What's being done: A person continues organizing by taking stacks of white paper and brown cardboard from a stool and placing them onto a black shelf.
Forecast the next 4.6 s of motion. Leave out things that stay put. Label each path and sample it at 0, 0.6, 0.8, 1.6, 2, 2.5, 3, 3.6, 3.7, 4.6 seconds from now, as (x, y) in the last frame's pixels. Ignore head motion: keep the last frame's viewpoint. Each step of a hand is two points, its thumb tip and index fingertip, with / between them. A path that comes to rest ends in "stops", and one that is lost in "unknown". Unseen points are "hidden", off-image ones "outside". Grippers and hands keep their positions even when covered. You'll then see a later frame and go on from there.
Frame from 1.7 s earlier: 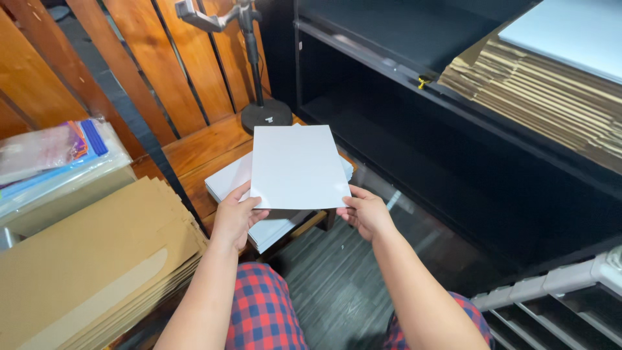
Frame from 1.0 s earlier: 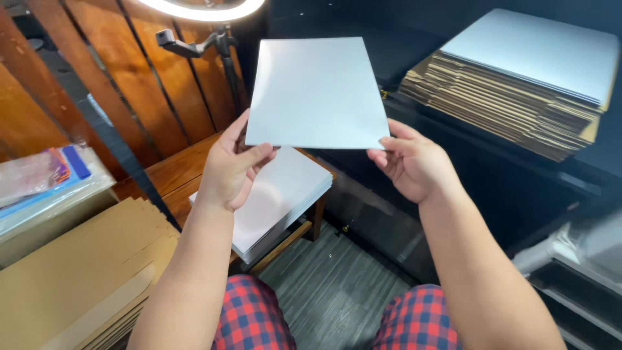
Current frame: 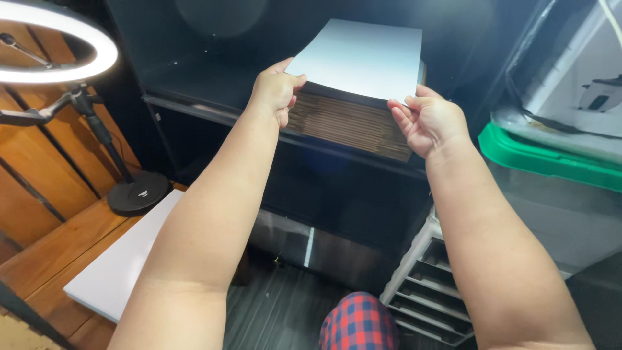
glossy white paper sheet: (363, 57) (367, 68) (366, 73) (367, 77) (366, 77) (364, 81) (364, 81) (364, 81) hidden hidden
left hand: (302, 80)/(296, 60) (318, 84)/(305, 69) (315, 83)/(306, 69) (309, 88)/(297, 82) (303, 88)/(296, 83) (293, 125)/(289, 113) (166, 271)/(164, 263) (161, 304)/(150, 290) (164, 305)/(150, 289) (66, 288)/(69, 283)
right hand: (407, 103)/(415, 89) (413, 95)/(420, 86) (411, 99)/(417, 89) (408, 101)/(412, 100) (408, 114)/(414, 106) (366, 157)/(362, 141) (283, 225)/(276, 220) (199, 290)/(190, 269) (198, 296)/(187, 269) (198, 299)/(184, 269)

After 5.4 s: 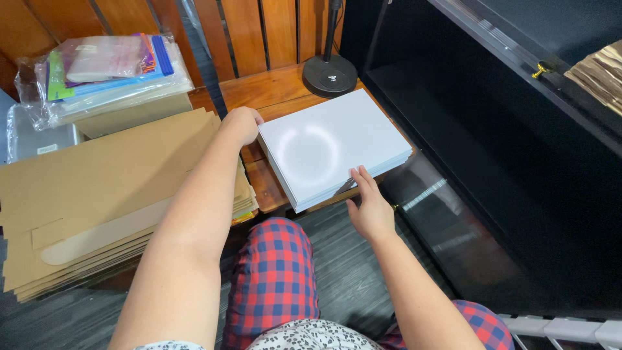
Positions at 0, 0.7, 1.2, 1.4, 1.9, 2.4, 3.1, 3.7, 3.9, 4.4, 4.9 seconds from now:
glossy white paper sheet: (332, 143) (333, 143) (333, 142) (334, 142) (334, 142) (335, 140) (335, 138) (344, 150) (346, 153) (358, 149) (362, 148)
left hand: (250, 132)/(263, 126) (254, 124)/(257, 125) (254, 125)/(261, 117) (257, 124)/(261, 117) (258, 126)/(262, 118) (267, 118)/(261, 108) (301, 159)/(296, 154) (305, 172)/(291, 160) (292, 163)/(275, 149) (313, 181)/(306, 169) (324, 185)/(313, 167)
right hand: (348, 204)/(351, 172) (348, 204)/(351, 172) (349, 205)/(352, 172) (349, 205)/(352, 172) (347, 205)/(352, 172) (346, 205)/(352, 172) (350, 191)/(357, 185) (345, 198)/(350, 194) (355, 205)/(361, 200) (394, 195)/(396, 189) (402, 194)/(404, 185)

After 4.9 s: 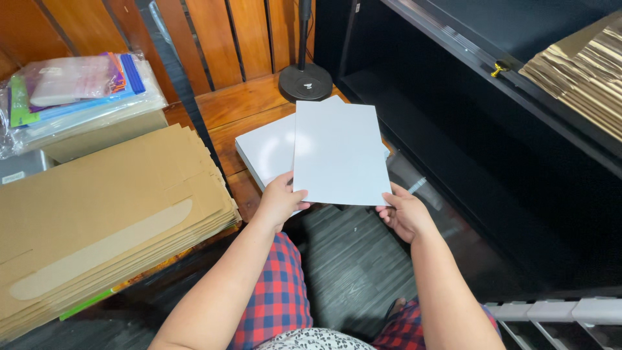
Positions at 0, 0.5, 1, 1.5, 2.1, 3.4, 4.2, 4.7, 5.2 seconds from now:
glossy white paper sheet: (339, 152) (336, 151) (340, 134) (401, 57) outside outside outside outside outside
left hand: (306, 190)/(293, 174) (303, 183)/(286, 167) (301, 169)/(286, 146) (335, 96)/(321, 65) (534, 2)/outside outside outside outside (592, 128)/(619, 63)
right hand: (383, 194)/(384, 185) (372, 195)/(374, 187) (375, 187)/(382, 170) (452, 133)/(457, 100) outside outside outside outside outside

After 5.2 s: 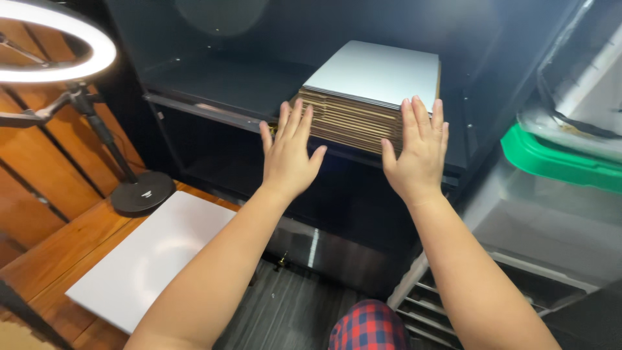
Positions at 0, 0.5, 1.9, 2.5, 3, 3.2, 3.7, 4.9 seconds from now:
left hand: (324, 149)/(310, 108) (181, 265)/(168, 256) (170, 287)/(166, 276) (52, 309)/(60, 304) (51, 305)/(64, 292) (49, 303)/(64, 291) (73, 275)/(70, 280) (141, 306)/(142, 313)
right hand: (383, 143)/(404, 103) (328, 176)/(343, 153) (199, 306)/(182, 278) (198, 308)/(182, 280) (198, 309)/(181, 281) (198, 308)/(182, 280) (198, 309)/(182, 280) (152, 312)/(166, 308)

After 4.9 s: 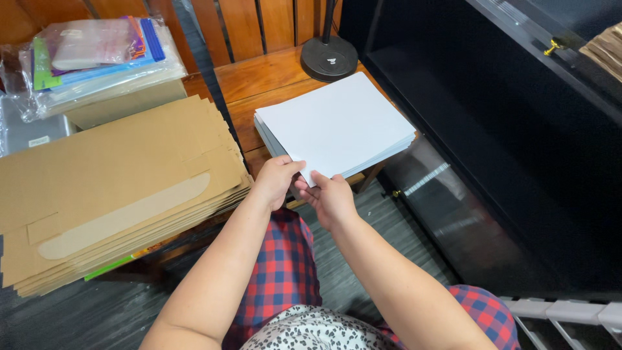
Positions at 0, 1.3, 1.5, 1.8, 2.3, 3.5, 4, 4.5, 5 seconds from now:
glossy white paper sheet: (335, 126) (360, 129) (359, 129) (356, 126) (362, 121) outside outside outside outside
left hand: (305, 162)/(303, 168) (325, 173)/(313, 158) (325, 169)/(309, 155) (317, 157)/(302, 145) (315, 146)/(303, 128) outside outside outside outside
right hand: (313, 172)/(320, 176) (409, 172)/(407, 173) (408, 171)/(406, 171) (394, 175)/(394, 175) (401, 169)/(406, 156) outside outside outside outside

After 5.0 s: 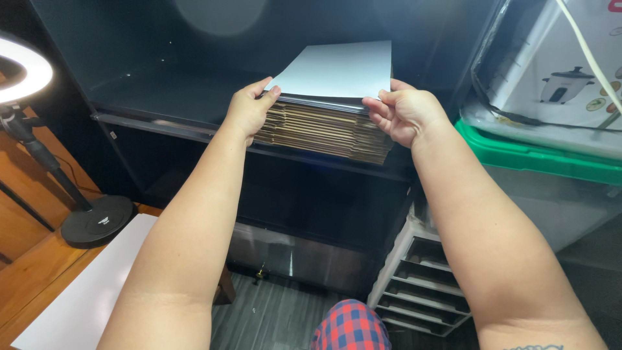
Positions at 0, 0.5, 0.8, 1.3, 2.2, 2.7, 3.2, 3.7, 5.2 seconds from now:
glossy white paper sheet: (338, 68) (336, 76) (335, 76) (338, 76) (338, 83) (338, 83) (338, 83) hidden hidden
left hand: (279, 86)/(270, 79) (279, 91)/(269, 82) (278, 91)/(269, 84) (280, 92)/(270, 85) (294, 115)/(285, 91) (289, 147)/(266, 107) (151, 301)/(130, 289) (143, 342)/(122, 324) outside
right hand: (382, 93)/(384, 84) (374, 101)/(378, 100) (376, 102)/(380, 100) (380, 101)/(384, 101) (367, 141)/(394, 107) (356, 163)/(389, 122) (278, 234)/(278, 215) (193, 313)/(184, 290) (177, 334)/(150, 309)

